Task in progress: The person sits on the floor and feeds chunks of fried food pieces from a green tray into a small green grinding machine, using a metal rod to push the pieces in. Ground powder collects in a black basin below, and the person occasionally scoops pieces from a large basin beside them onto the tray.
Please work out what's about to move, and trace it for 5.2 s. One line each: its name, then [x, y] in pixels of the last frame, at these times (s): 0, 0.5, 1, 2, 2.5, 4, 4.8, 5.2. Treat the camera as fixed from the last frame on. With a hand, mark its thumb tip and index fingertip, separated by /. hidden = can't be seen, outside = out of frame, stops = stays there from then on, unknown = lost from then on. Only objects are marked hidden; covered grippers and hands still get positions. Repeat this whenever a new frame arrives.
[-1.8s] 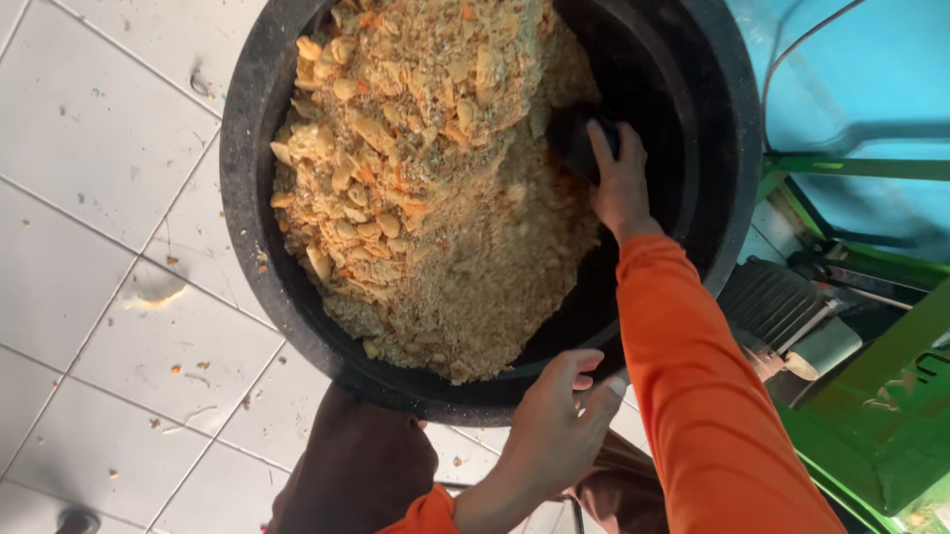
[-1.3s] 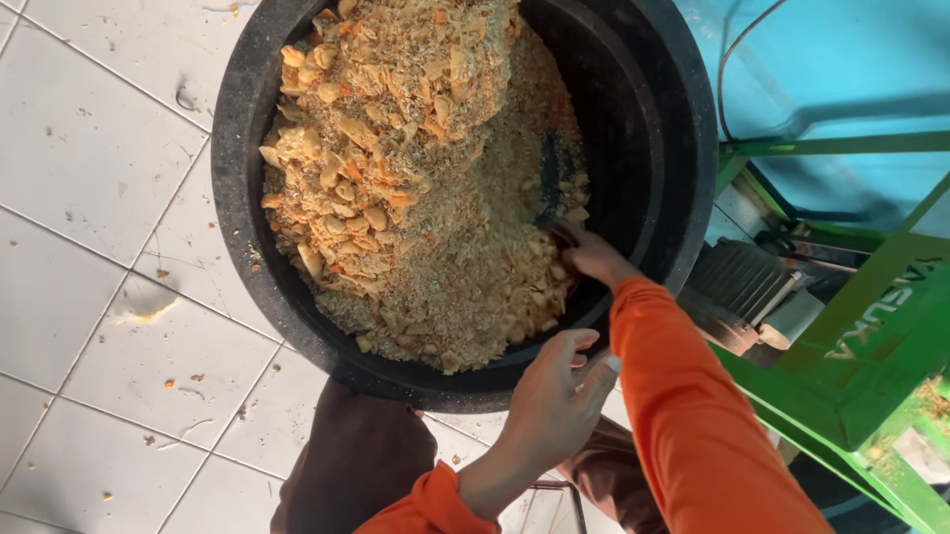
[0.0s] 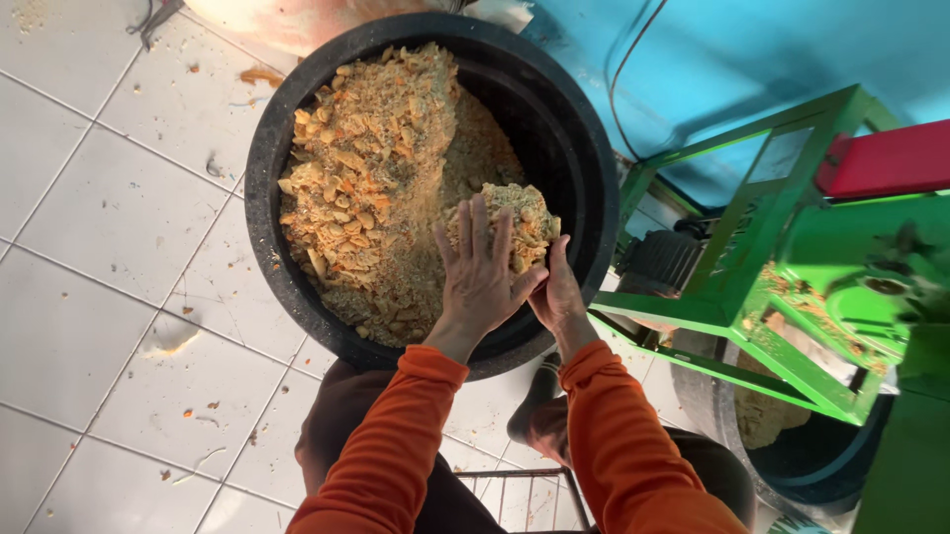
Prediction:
dark plastic scoop with red interior: [512, 245] [530, 306] [567, 366] outside outside outside hidden hidden
batch of fried food pieces: [509, 223] [534, 306] [590, 374] hidden hidden hidden hidden hidden
left hand: [548, 266]/[507, 200] [572, 274]/[559, 212] [437, 253]/[468, 198] outside outside outside outside outside
right hand: [568, 223]/[521, 211] [585, 247]/[530, 237] [647, 287]/[567, 249] outside outside outside outside outside

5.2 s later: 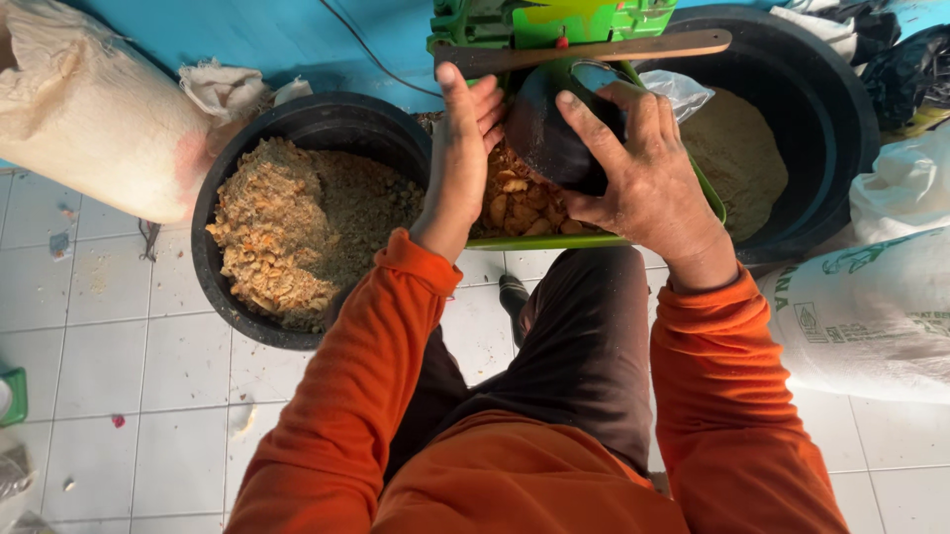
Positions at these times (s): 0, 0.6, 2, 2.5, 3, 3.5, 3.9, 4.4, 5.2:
dark plastic scoop with red interior: [564, 126] [593, 88] [490, 52] [289, 179] [255, 288] [276, 293] stops
long wooden spatula: [585, 52] [585, 52] [585, 52] [585, 52] [585, 52] [585, 52] [583, 29] [742, 44] [599, 47]
batch of fried food pieces: [522, 200] [522, 200] [535, 168] [569, 146] [578, 122] [572, 139] stops
left hand: [438, 81]/[486, 76] [490, 67]/[517, 75] [412, 87]/[411, 49] [265, 209]/[281, 222] [263, 305]/[271, 304] [282, 303]/[287, 306] [384, 129]/[373, 110] [532, 115]/[515, 69] [540, 128]/[520, 98]
right hand: [579, 202]/[564, 102] [619, 166]/[646, 54] [570, 172]/[535, 122] [591, 173]/[566, 154] [574, 201]/[538, 178] outside outside [894, 65]/[935, 70] [633, 60]/[695, 40]

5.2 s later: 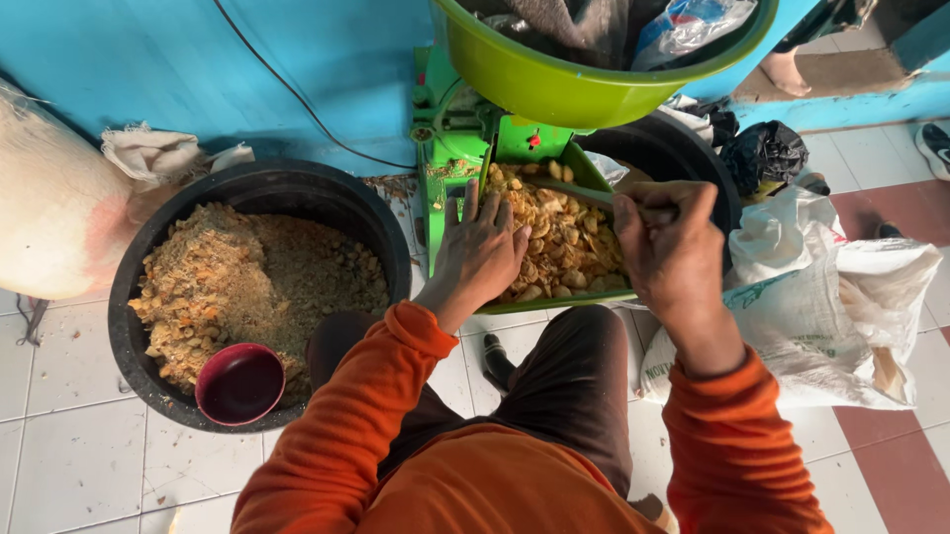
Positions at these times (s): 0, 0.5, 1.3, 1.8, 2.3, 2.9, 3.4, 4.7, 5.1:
long wooden spatula: [601, 197] [586, 201] [631, 192] [603, 203] [620, 208] [633, 197] [606, 201] [604, 185] [607, 188]
left hand: [525, 231]/[503, 204] [526, 230]/[505, 204] [523, 231]/[506, 202] [526, 229]/[507, 201] [517, 188]/[516, 160] [513, 200]/[503, 181] [504, 214]/[496, 191] [511, 217]/[505, 196] [510, 218]/[500, 206]
right hand: [617, 201]/[662, 194] [607, 227]/[642, 222] [656, 187]/[699, 179] [631, 229]/[664, 230] [663, 225]/[694, 227] [691, 224]/[718, 230] [644, 218]/[676, 219] [634, 209]/[660, 204] [641, 219]/[669, 214]

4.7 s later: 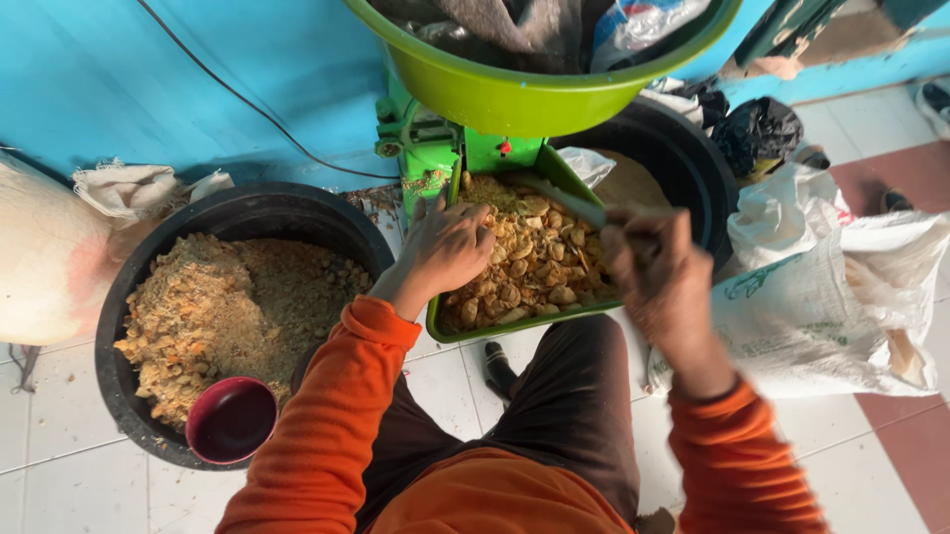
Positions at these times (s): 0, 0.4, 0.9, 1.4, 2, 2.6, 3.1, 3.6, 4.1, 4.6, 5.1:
long wooden spatula: [576, 205] [578, 208] [604, 197] [569, 222] [570, 220] [572, 224] [543, 215] [663, 202] [586, 219] [571, 215] [582, 222]
left hand: [486, 239]/[479, 216] [485, 240]/[475, 227] [488, 231]/[485, 216] [489, 234]/[482, 224] [489, 239]/[482, 229] [488, 235]/[484, 223] [490, 230]/[486, 219] [492, 230]/[494, 204] [490, 235]/[492, 214] [479, 218]/[470, 205] [460, 187]/[458, 189]
right hand: [609, 230]/[637, 223] [618, 241]/[647, 235] [656, 199]/[687, 184] [611, 262]/[641, 259] [603, 257]/[627, 251] [619, 254]/[639, 248] [570, 255]/[585, 247] [741, 196]/[764, 181] [627, 260]/[646, 256] [603, 259]/[617, 251] [621, 257]/[644, 245]

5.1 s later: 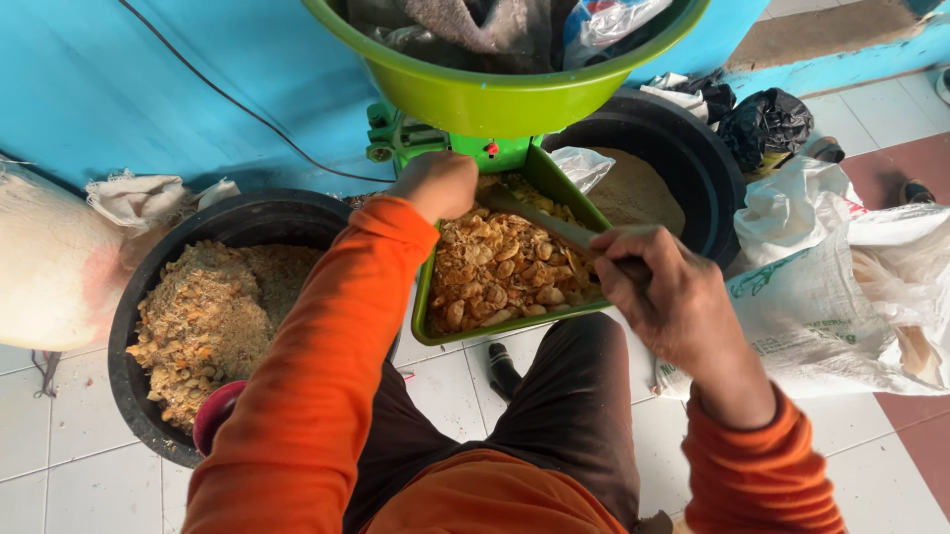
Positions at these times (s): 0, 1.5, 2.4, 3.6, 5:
long wooden spatula: [561, 228] [531, 216] [599, 237] [524, 212] [538, 232]
left hand: [452, 193]/[451, 195] [478, 230]/[474, 217] [478, 169]/[483, 180] [480, 260]/[469, 240] [466, 221]/[449, 223]
right hand: [602, 263]/[624, 251] [548, 259]/[560, 248] [654, 291]/[668, 280] [545, 259]/[548, 245] [566, 284]/[572, 273]

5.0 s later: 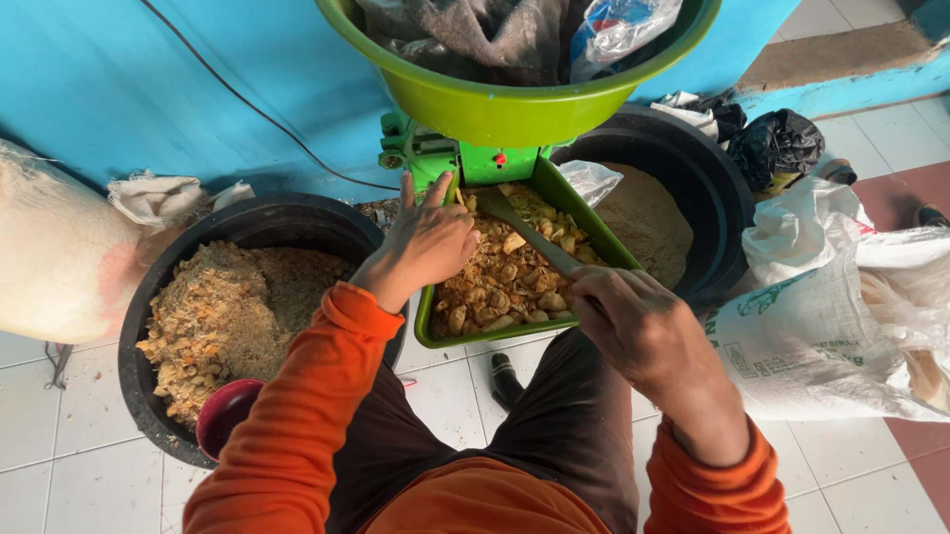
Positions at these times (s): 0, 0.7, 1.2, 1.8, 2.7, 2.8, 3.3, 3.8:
long wooden spatula: [542, 245] [548, 246] [523, 239] [528, 244] [621, 234] [635, 232] [581, 235] [582, 236]
batch of fried food pieces: [508, 270] [508, 270] [508, 270] [508, 270] [508, 270] [508, 270] [528, 270] [526, 273]
left hand: [473, 231]/[456, 233] [470, 240]/[446, 254] [463, 248]/[454, 241] [463, 254]/[459, 248] [511, 244]/[510, 233] [511, 256]/[507, 250] [508, 275]/[519, 267] [497, 223]/[493, 232]
right hand: [568, 296]/[573, 285] [592, 303]/[596, 285] [545, 292]/[550, 285] [554, 292]/[557, 279] [669, 264]/[684, 265] [699, 258]/[710, 248] [609, 275]/[624, 271] [610, 279]/[623, 278]

